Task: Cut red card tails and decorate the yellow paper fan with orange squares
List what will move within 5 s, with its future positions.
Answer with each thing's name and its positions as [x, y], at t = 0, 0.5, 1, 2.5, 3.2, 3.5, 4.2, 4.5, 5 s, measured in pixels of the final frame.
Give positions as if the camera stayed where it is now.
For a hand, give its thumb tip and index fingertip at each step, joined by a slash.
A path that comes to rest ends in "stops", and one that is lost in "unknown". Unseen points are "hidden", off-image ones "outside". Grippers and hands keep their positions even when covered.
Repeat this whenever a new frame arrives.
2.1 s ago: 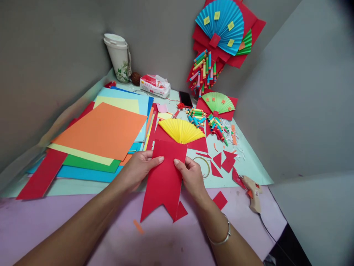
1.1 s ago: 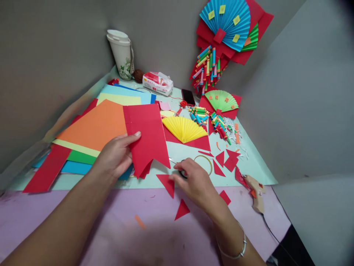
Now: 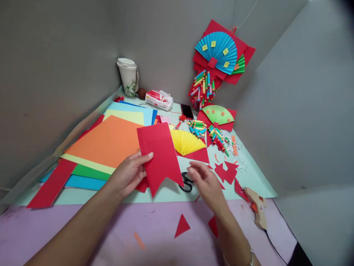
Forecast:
red swallowtail card: [160, 156] [158, 162] [152, 162] [149, 159] [140, 152] [136, 151] stops
black-handled scissors: [185, 181] [185, 181] [185, 181] [182, 183] [180, 191] [178, 197] [175, 198] stops
left hand: [157, 156]/[159, 150] [155, 153]/[158, 148] [152, 149]/[154, 148] [151, 151]/[154, 147] [139, 144]/[142, 140] [136, 143]/[139, 138] stops
right hand: [192, 168]/[191, 164] [175, 179]/[174, 185] [170, 186]/[171, 192] [188, 187]/[179, 177] [179, 206]/[176, 182] [181, 209]/[175, 188] stops

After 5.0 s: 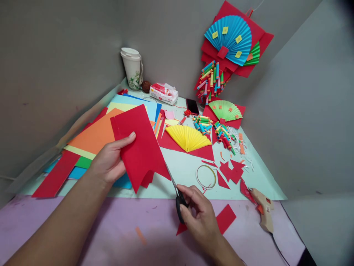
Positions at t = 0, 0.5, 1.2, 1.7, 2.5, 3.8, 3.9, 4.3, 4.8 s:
red swallowtail card: [139, 144] [140, 144] [141, 146] [142, 147] [144, 147] [144, 147] [144, 147] [146, 149] [147, 149]
left hand: [139, 137]/[141, 131] [137, 136]/[140, 131] [139, 137]/[144, 131] [141, 138]/[145, 131] [143, 138]/[147, 133] [144, 139]/[147, 133] [144, 139]/[148, 132] [146, 140]/[149, 133] [148, 140]/[150, 135]

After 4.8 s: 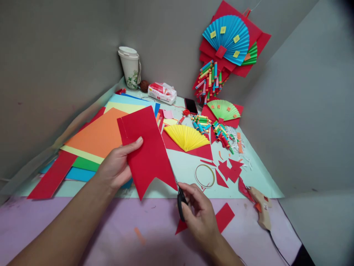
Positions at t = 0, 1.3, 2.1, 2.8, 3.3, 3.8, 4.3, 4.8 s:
red swallowtail card: [145, 149] [170, 163] [157, 153] [151, 158] [148, 156] [146, 154] stops
black-handled scissors: [179, 192] [200, 174] [185, 182] [178, 190] [176, 193] [176, 196] [177, 193] [194, 183]
left hand: [146, 140]/[149, 135] [174, 165]/[177, 154] [160, 157]/[165, 148] [154, 162]/[157, 154] [151, 160]/[152, 153] [150, 159]/[152, 150] [148, 158]/[152, 147] [148, 159]/[151, 146]
right hand: [182, 205]/[177, 186] [189, 182]/[197, 169] [184, 193]/[182, 176] [176, 201]/[176, 182] [176, 208]/[174, 186] [176, 210]/[174, 188] [177, 208]/[175, 187] [193, 190]/[193, 177]

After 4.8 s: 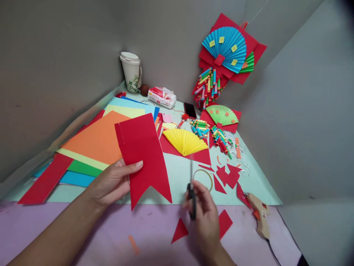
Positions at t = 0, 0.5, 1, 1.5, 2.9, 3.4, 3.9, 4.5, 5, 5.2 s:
red swallowtail card: [143, 157] [144, 158] [143, 158] [142, 158] [144, 160] [146, 161] [147, 162] [149, 164] [151, 166] [152, 166]
black-handled scissors: [191, 189] [176, 200] [174, 200] [174, 199] [175, 198] [176, 198] stops
left hand: [146, 164]/[149, 151] [147, 164]/[150, 156] [147, 164]/[150, 153] [148, 163]/[151, 154] [150, 165]/[153, 153] [150, 166]/[153, 157] [151, 167]/[154, 160] [153, 169]/[156, 161] [156, 170]/[159, 159] [156, 170]/[159, 158]
right hand: [190, 196]/[191, 182] [176, 212]/[174, 192] [174, 215]/[171, 194] [175, 214]/[172, 193] [175, 213]/[172, 193] [175, 211]/[173, 192] [176, 210]/[173, 192] [176, 211]/[174, 191] [177, 206]/[174, 190] [176, 206]/[175, 190]

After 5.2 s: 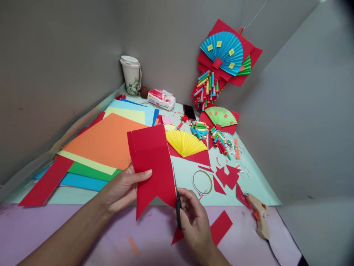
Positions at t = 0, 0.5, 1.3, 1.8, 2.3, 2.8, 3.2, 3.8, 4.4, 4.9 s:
red swallowtail card: [152, 167] [153, 168] [156, 171] [156, 171] [158, 172] [159, 174] [159, 174] [136, 161] [168, 221] [164, 191]
black-handled scissors: [178, 197] [178, 196] [179, 195] [179, 194] [180, 195] [180, 194] [180, 194] [183, 177] [213, 180] [213, 180]
left hand: [156, 171]/[159, 159] [156, 172]/[160, 163] [159, 176]/[162, 166] [158, 176]/[162, 167] [160, 176]/[165, 167] [160, 177]/[165, 168] [161, 178]/[166, 169] [151, 167]/[149, 160] [173, 197]/[177, 189] [164, 168]/[165, 169]
right hand: [177, 207]/[175, 191] [177, 207]/[175, 190] [179, 205]/[177, 189] [179, 205]/[178, 188] [180, 205]/[178, 188] [180, 204]/[179, 188] [180, 204]/[178, 187] [187, 185]/[183, 172] [188, 190]/[181, 183] [176, 189]/[177, 195]

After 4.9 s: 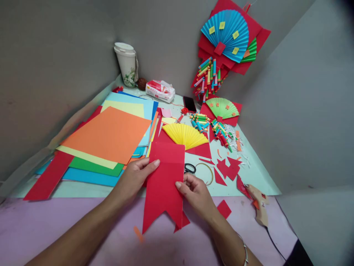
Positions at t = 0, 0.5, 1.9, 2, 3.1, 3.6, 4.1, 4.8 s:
red swallowtail card: [165, 183] [165, 186] [170, 184] [171, 185] [175, 186] stops
left hand: [163, 162]/[165, 162] [166, 167]/[166, 171] [164, 165]/[166, 160] [166, 167]/[168, 163] [171, 189]/[173, 172] [174, 190]/[175, 172] [172, 188]/[171, 169] [172, 179]/[174, 166]
right hand: [177, 181]/[177, 187] [179, 172]/[180, 182] [191, 174]/[191, 163] [185, 174]/[186, 163] [181, 175]/[181, 163] stops

